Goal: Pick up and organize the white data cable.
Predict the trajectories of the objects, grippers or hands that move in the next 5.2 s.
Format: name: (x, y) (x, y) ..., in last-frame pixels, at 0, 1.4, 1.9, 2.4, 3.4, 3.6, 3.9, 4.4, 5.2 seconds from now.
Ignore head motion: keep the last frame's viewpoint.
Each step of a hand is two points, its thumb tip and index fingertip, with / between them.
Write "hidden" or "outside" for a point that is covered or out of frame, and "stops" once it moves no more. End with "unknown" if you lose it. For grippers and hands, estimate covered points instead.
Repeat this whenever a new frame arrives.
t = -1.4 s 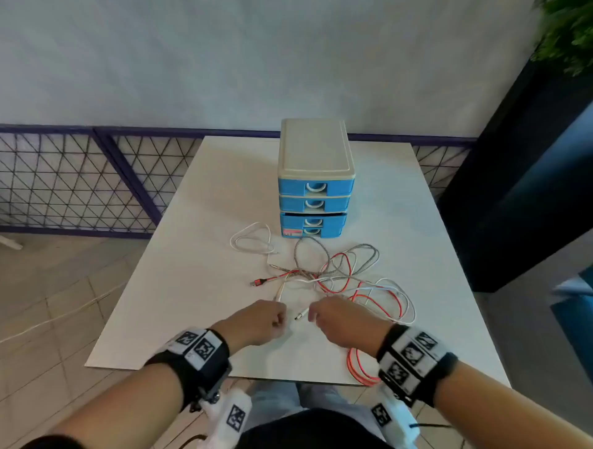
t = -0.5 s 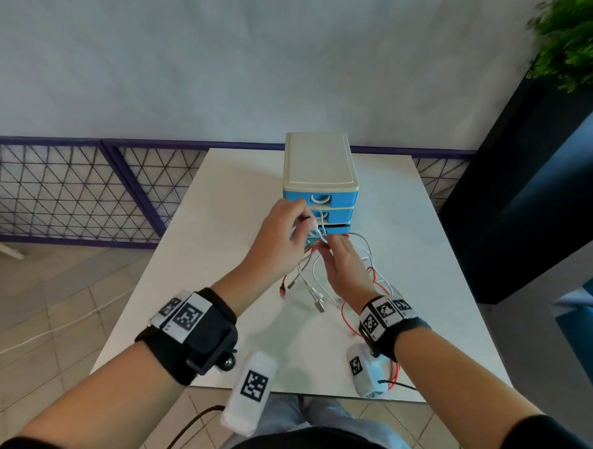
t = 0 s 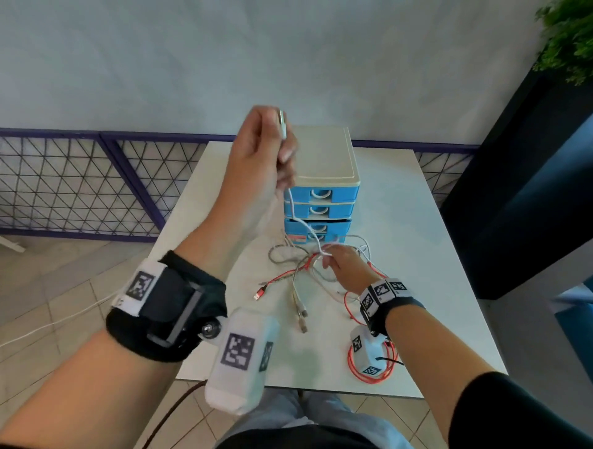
bunch of white, orange and silver data cables: (313, 259) (340, 267) (333, 263) (323, 261) (312, 264) (308, 262) (309, 263) (305, 268) (300, 263)
left hand: (275, 113)/(284, 137) (347, 234)/(363, 266) (299, 263)/(309, 273) (291, 252)/(298, 259) (304, 233)/(310, 241) (299, 224)/(307, 229) (290, 226)/(302, 224) (284, 238)/(297, 232) (279, 226)/(286, 212)
right hand: (334, 260)/(325, 267) (341, 175)/(334, 192) (361, 214)/(358, 222) (330, 231)/(357, 249) (319, 270)/(312, 258) (313, 255)/(308, 259) (313, 237)/(308, 238) (307, 260)/(314, 266) (308, 260)/(319, 269)

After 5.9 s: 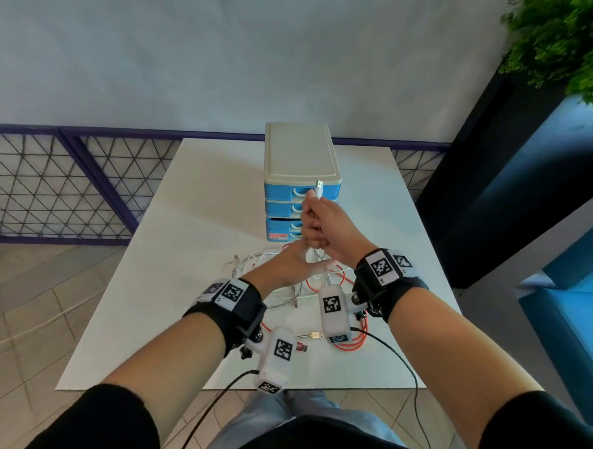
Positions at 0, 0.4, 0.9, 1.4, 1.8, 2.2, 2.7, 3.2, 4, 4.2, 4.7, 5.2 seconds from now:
bunch of white, orange and silver data cables: (310, 273) (309, 276) (308, 273) (303, 278) (295, 280) (297, 281) (301, 274) (298, 271) (298, 277) stops
left hand: (335, 261)/(332, 247) (300, 260)/(299, 266) (289, 291)/(296, 280) (304, 264)/(303, 262) (277, 259)/(264, 264) (254, 248)/(258, 262) (292, 227)/(301, 236) (298, 225)/(295, 226) (299, 242)/(295, 239) (296, 255)/(296, 246) (296, 249)/(290, 243) (292, 243)/(281, 244)
right hand: (308, 191)/(308, 210) (309, 232)/(314, 251) (327, 212)/(328, 233) (299, 264)/(325, 274) (342, 237)/(346, 247) (370, 224)/(368, 236) (331, 219)/(343, 209) (306, 226)/(309, 235) (309, 249)/(315, 255) (306, 244)/(307, 253) (308, 248)/(314, 263) (305, 245)/(314, 262)

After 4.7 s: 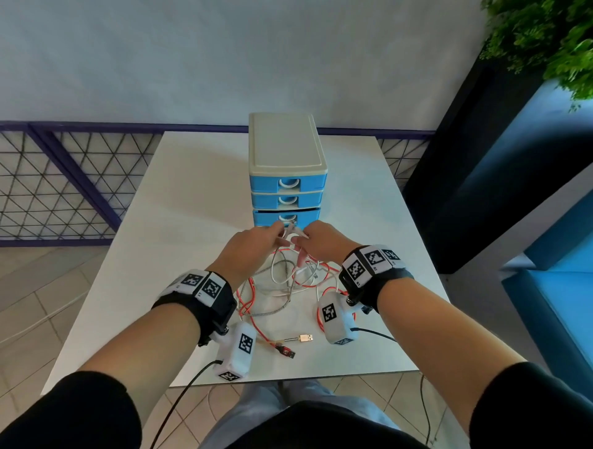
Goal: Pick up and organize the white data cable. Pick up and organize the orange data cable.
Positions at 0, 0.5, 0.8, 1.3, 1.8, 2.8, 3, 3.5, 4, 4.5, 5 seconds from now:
bunch of white, orange and silver data cables: (289, 270) (288, 269) (291, 267) (296, 265) (288, 265) (286, 259) (289, 260) (295, 256) (297, 260) (288, 253) (287, 264)
left hand: (284, 241)/(278, 235) (280, 234)/(269, 237) (250, 236)/(242, 250) (284, 290)/(283, 285) (285, 326)/(284, 318) (268, 204)/(279, 207) (290, 214)/(289, 218) (313, 221)/(307, 198) (291, 256)/(285, 259) (237, 256)/(237, 263) (299, 254)/(285, 204)
right hand: (297, 240)/(303, 254) (293, 236)/(303, 253) (310, 229)/(319, 239) (317, 206)/(318, 210) (314, 212)/(316, 218) (322, 182)/(307, 195) (293, 189)/(280, 202) (308, 160)/(299, 181) (343, 170)/(336, 188) (388, 146)/(376, 164) (338, 152)/(335, 176)

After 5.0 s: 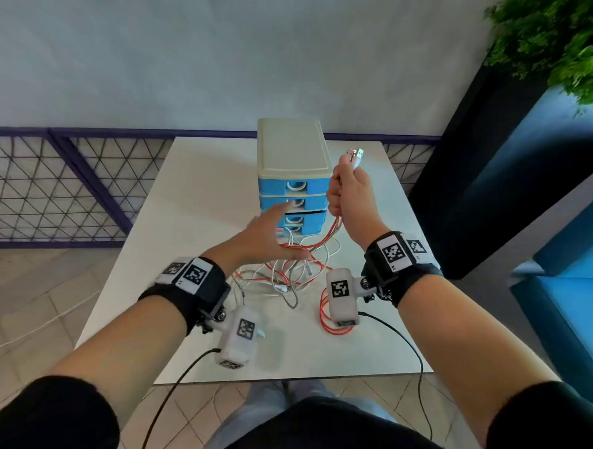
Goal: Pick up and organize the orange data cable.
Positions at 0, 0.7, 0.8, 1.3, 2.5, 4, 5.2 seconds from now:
bunch of white, orange and silver data cables: (295, 264) (289, 259) (286, 256) (281, 260) (280, 270) (289, 268) (296, 266)
left hand: (306, 254)/(294, 206) (257, 263)/(243, 269) (252, 258)/(245, 263) (252, 274)/(248, 239) (261, 211)/(265, 221) (235, 218)/(248, 252) (283, 215)/(286, 220)
right hand: (345, 155)/(342, 178) (398, 163)/(395, 179) (404, 163)/(404, 179) (394, 141)/(396, 152) (353, 165)/(346, 177) (337, 162)/(332, 178) (319, 187)/(311, 204)

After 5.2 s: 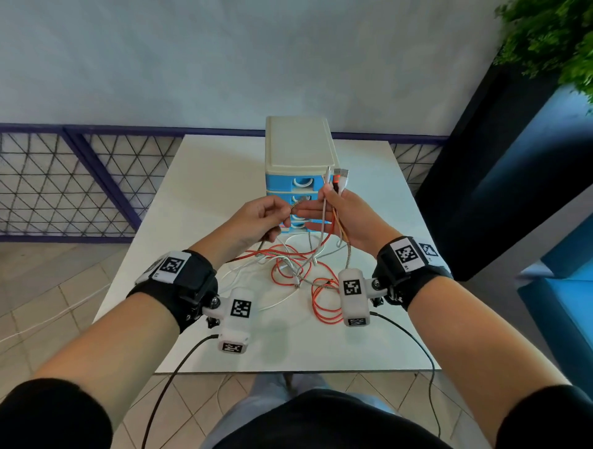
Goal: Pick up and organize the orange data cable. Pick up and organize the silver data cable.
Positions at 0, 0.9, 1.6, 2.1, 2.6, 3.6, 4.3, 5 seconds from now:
bunch of white, orange and silver data cables: (301, 259) (313, 271) (296, 269) (291, 265) (293, 256) (296, 254) (297, 247) (285, 251)
left hand: (289, 209)/(292, 214) (290, 274)/(288, 268) (265, 250)/(266, 245) (256, 232)/(256, 231) (257, 129)/(266, 141) (315, 206)/(319, 199) (295, 251)/(288, 264) (269, 259)/(254, 234)
right hand: (325, 182)/(317, 198) (318, 224)/(315, 237) (319, 221)/(318, 233) (319, 209)/(318, 222) (325, 180)/(319, 193) (299, 180)/(289, 191) (364, 153)/(355, 166) (397, 149)/(385, 161)

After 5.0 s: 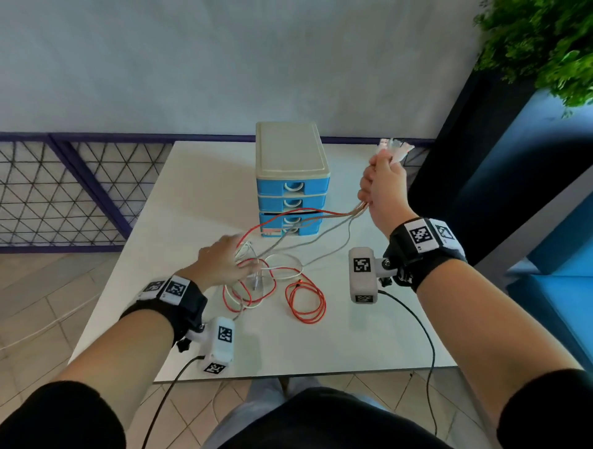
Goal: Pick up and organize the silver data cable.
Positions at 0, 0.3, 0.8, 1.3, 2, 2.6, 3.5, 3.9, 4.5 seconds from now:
bunch of white, orange and silver data cables: (278, 255) (303, 253) (296, 244) (290, 245) (296, 253) (287, 243) (310, 243) (304, 237) (298, 244)
left hand: (261, 263)/(247, 239) (344, 226)/(327, 241) (309, 210)/(299, 240) (285, 228)/(279, 248) (289, 222)/(287, 226) (281, 207)/(273, 238) (315, 225)/(310, 221) (324, 234)/(314, 272) (284, 231)/(282, 258)
right hand: (384, 153)/(373, 165) (327, 155)/(319, 171) (368, 151)/(359, 162) (334, 175)/(332, 188) (295, 207)/(281, 218) (305, 224)/(304, 232) (296, 197)/(294, 214) (315, 174)/(308, 192) (348, 161)/(344, 179)

